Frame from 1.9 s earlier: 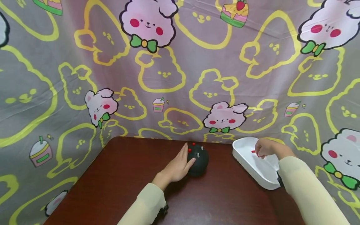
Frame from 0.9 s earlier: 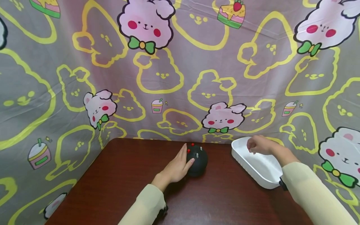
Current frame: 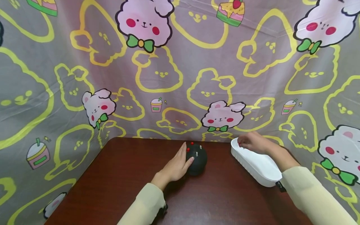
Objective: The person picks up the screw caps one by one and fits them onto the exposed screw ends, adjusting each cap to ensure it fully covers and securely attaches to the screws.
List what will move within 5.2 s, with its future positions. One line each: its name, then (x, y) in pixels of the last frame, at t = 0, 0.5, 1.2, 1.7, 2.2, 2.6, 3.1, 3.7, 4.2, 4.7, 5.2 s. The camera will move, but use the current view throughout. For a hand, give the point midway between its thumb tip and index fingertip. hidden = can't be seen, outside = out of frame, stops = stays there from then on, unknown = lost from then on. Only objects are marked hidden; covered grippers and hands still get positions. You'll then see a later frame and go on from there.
small red screw cap: (240, 146) (231, 143) (219, 141) (209, 144) (203, 145) (201, 146) stops
right hand: (240, 146) (232, 146) (218, 142) (208, 145) (202, 146) (200, 148) (200, 149) (203, 150) (210, 149) (221, 148) (230, 147)

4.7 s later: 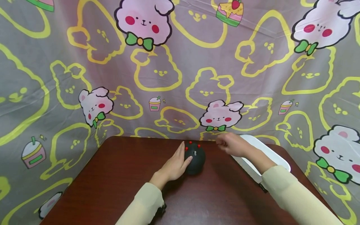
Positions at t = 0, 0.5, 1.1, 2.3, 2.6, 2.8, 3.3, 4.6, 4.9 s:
right hand: (219, 147) (228, 146) (238, 145) unknown

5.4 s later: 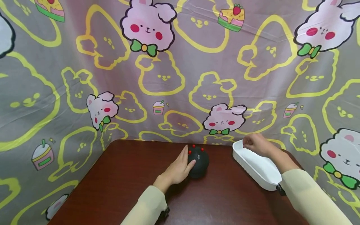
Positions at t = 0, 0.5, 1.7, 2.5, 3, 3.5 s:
small red screw cap: (244, 147) (238, 147) (219, 145) (207, 147) (200, 152) (198, 155)
right hand: (244, 146) (239, 147) (217, 148) (206, 149) (199, 153) (198, 157)

